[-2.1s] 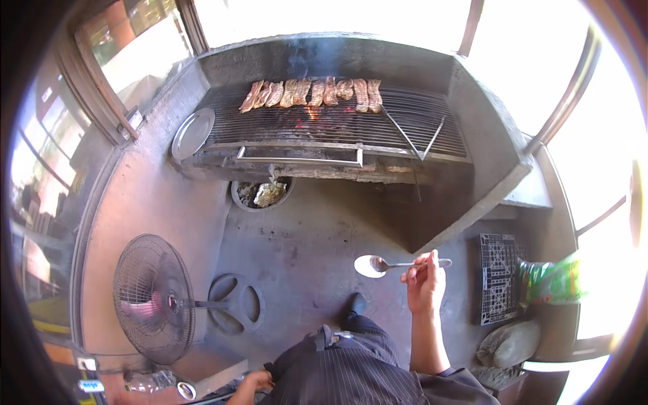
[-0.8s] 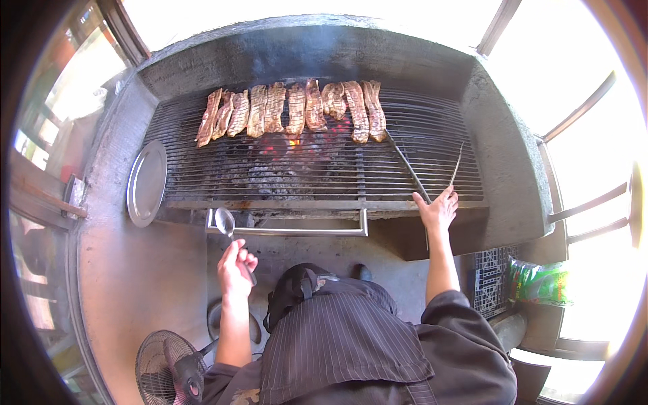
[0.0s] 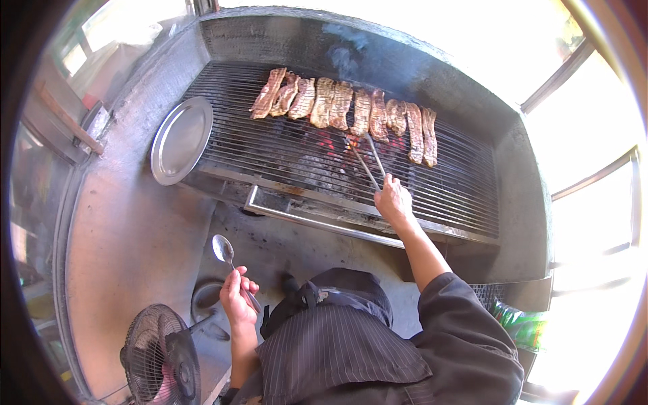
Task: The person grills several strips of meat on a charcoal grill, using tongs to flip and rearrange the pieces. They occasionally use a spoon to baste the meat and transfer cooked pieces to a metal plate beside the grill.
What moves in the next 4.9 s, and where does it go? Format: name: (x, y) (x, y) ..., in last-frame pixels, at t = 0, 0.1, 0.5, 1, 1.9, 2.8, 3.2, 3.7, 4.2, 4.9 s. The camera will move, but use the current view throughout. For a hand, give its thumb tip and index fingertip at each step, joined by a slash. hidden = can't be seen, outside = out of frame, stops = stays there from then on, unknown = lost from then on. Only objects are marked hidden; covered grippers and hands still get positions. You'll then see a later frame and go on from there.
metal spoon: (236, 271) (231, 275) (219, 282) (231, 272) (232, 273) (232, 273) (241, 267) (240, 265) (247, 256) (245, 262)
metal tongs: (371, 165) (371, 161) (385, 129) (358, 172) (381, 119) (388, 182) (384, 167) (413, 154) (394, 198) (400, 125)
grill-marked meat strip: (360, 111) (358, 111) (370, 87) (359, 110) (366, 89) (354, 125) stops
reddish grilled meat strip: (379, 115) (379, 115) (379, 115) (379, 115) (379, 115) (379, 115) (376, 114) (387, 109) (385, 128) (375, 121)
left hand: (233, 271)/(242, 270) (228, 276)/(237, 276) (218, 285)/(228, 283) (229, 273)/(239, 273) (231, 276)/(241, 275) (230, 274)/(241, 274) (239, 269)/(250, 269) (238, 268)/(249, 268) (244, 259)/(256, 259) (244, 264)/(255, 264)
right hand: (380, 193)/(390, 178) (378, 187)/(387, 173) (382, 137)/(382, 143) (357, 178)/(351, 177) (392, 145)/(394, 143) (395, 196)/(387, 195) (385, 193)/(394, 188) (418, 168)/(411, 166) (399, 213)/(390, 208) (404, 127)/(402, 135)

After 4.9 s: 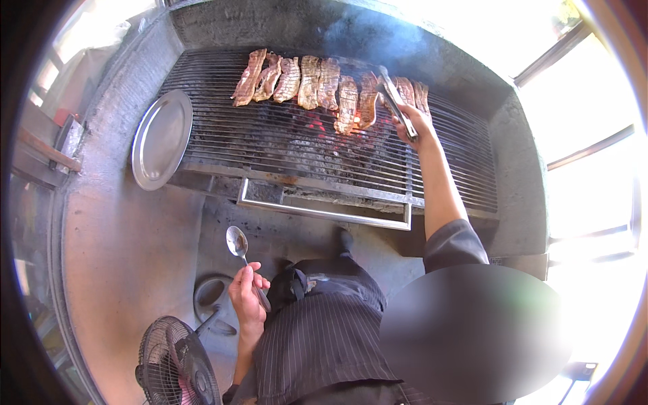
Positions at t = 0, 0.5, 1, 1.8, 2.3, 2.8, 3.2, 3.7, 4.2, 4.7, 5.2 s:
metal spoon: (247, 264) (249, 258) (251, 257) (259, 250) (267, 237) (265, 242) (268, 242) (282, 231) (292, 225) (328, 210) (319, 225)
metal tongs: (397, 103) (388, 163) (401, 134) (418, 155) (425, 161) (427, 125) (404, 158) (411, 149) (412, 170) (417, 114) (389, 101)
short folded meat strip: (387, 93) (387, 93) (387, 93) (392, 107) (404, 108) (390, 97) (390, 99) (392, 99) (396, 108) (387, 112) (387, 112)
left hand: (246, 267)/(257, 265) (248, 261)/(259, 259) (249, 259)/(260, 257) (259, 252)/(270, 250) (264, 241)/(277, 239) (264, 246)/(276, 244) (267, 245)/(279, 244) (280, 234)/(292, 234) (290, 227)/(301, 226) (327, 213)/(336, 212) unknown
right hand: (401, 106)/(399, 113) (397, 175)/(387, 175) (409, 160)/(417, 146) (424, 160)/(412, 159) (430, 175)/(419, 169) (434, 129)/(423, 133) (411, 169)/(399, 166) (414, 160)/(407, 161) (419, 180)/(408, 178) (419, 127)/(419, 132) (390, 110)/(389, 113)

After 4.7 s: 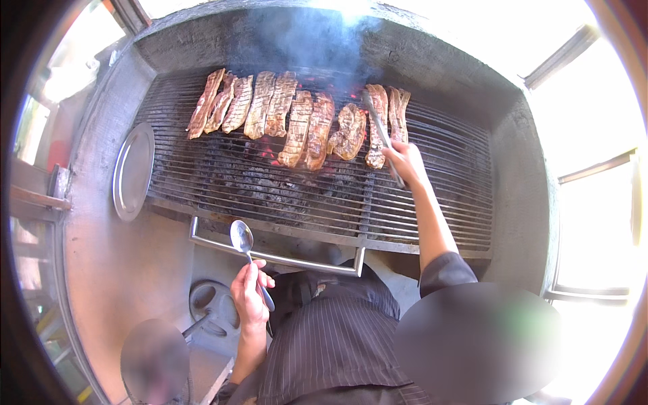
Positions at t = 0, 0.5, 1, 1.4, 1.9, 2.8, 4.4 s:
metal spoon: (251, 262) (244, 275) (238, 286) (222, 282) (235, 273) (265, 273) (271, 275)
metal tongs: (382, 134) (352, 118) (351, 124) (365, 121) (356, 125) (370, 125) (451, 132)
long curved meat strip: (377, 126) (377, 126) (377, 126) (377, 126) (377, 126) (377, 126) (395, 118)
right hand: (384, 151)/(385, 156) (351, 129)/(353, 132) (355, 141)/(356, 144) (360, 140)/(363, 141) (356, 141)/(359, 145) (378, 137)/(378, 141) (470, 148)/(446, 143)

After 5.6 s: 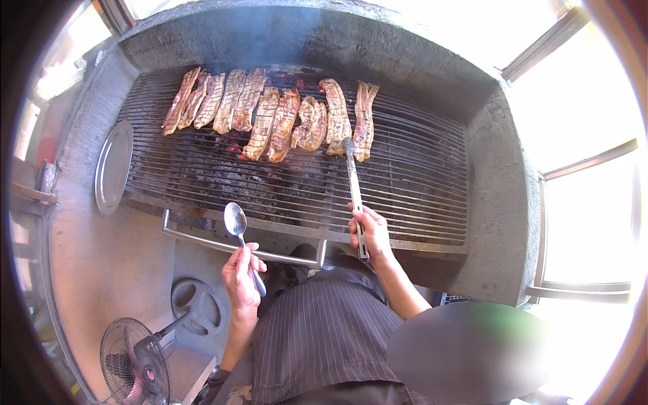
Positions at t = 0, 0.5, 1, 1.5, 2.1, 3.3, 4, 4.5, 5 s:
metal spoon: (244, 246) (237, 248) (237, 253) (234, 259) (229, 271) (233, 260) stops
metal tongs: (355, 197) (398, 208) (415, 164) (431, 129) (388, 101) (375, 197) (368, 157) (381, 189) (354, 176)
long fatty meat strip: (363, 120) (363, 120) (370, 98) (368, 124) (349, 119) (352, 115) (355, 114) stops
left hand: (242, 248)/(254, 246) (235, 251)/(246, 247) (236, 256)/(247, 252) (233, 262)/(245, 258) (229, 273)/(240, 269) (232, 263)/(244, 259) stops
right hand: (357, 211)/(349, 207) (410, 234)/(397, 229) (431, 196)/(414, 187) (453, 151)/(430, 144) (394, 102)/(381, 110) (381, 214)/(379, 217) (368, 175)/(368, 179) (378, 212)/(379, 210) (357, 200)/(361, 197)

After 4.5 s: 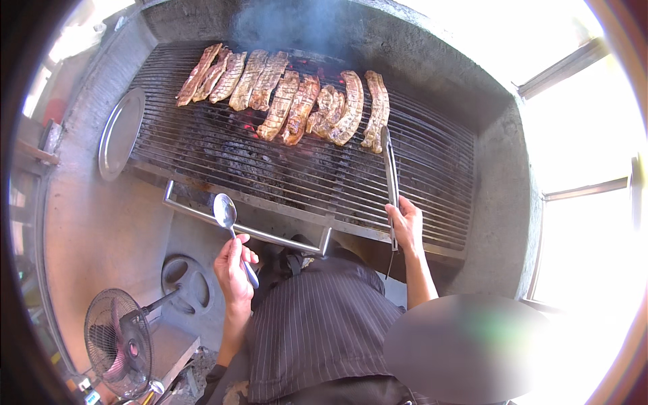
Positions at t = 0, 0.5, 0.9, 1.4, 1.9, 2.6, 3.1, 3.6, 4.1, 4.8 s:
metal spoon: (235, 238) (237, 235) (236, 237) (232, 242) (250, 235) (204, 264) (154, 239) (155, 234) (153, 244) (161, 234)
metal tongs: (392, 184) (368, 168) (362, 124) (366, 179) (407, 173) (300, 155) (277, 135) (298, 81) (303, 143) (303, 79)
browned grilled meat strip: (268, 81) (268, 81) (268, 81) (268, 81) (268, 81) (268, 81) (261, 72) (255, 78) (255, 80) (251, 66)
left hand: (234, 241)/(245, 238) (236, 238)/(248, 235) (235, 240)/(247, 237) (232, 245)/(244, 241) (249, 238)/(261, 235) (204, 266)/(213, 262) (152, 241)/(162, 239) (154, 235)/(163, 233) (153, 246)/(160, 242) (159, 235)/(168, 233)
right hand: (387, 207)/(387, 206) (368, 192)/(371, 190) (363, 142)/(366, 144) (367, 207)/(370, 198) (404, 197)/(405, 192) (307, 175)/(303, 169) (283, 146)/(275, 146) (313, 83)/(291, 88) (315, 152)/(303, 158) (323, 89)/(298, 88)

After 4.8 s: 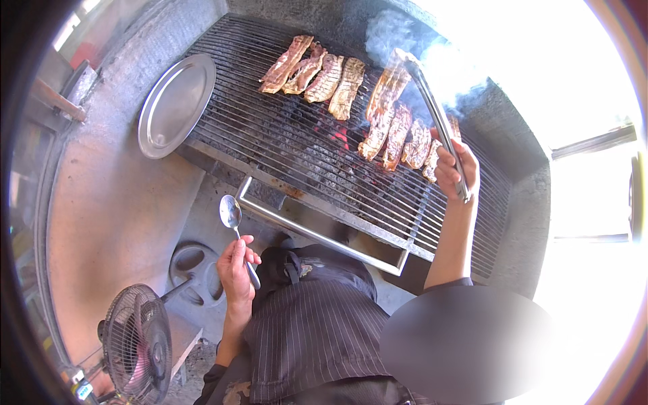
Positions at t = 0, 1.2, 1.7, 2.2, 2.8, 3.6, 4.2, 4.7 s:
metal spoon: (240, 239) (238, 238) (234, 239) (226, 247) (228, 247) (233, 241) (233, 240) (237, 233)
metal tongs: (440, 125) (410, 163) (367, 146) (382, 171) (375, 164) (386, 142) (407, 121) (361, 146)
browned grilled meat strip: (388, 87) (369, 102) stops
left hand: (238, 240)/(250, 239) (237, 240)/(248, 237) (233, 241)/(246, 239) (225, 250)/(237, 247) (228, 249)/(239, 246) (232, 244)/(244, 241) (232, 242)/(245, 240) (235, 235)/(248, 232)
right hand: (456, 142)/(433, 131) (423, 178)/(411, 178) (381, 162)/(367, 158) (395, 183)/(378, 183) (389, 179)/(376, 179) (398, 154)/(380, 149) (415, 119)/(389, 121) (368, 156)/(355, 156)

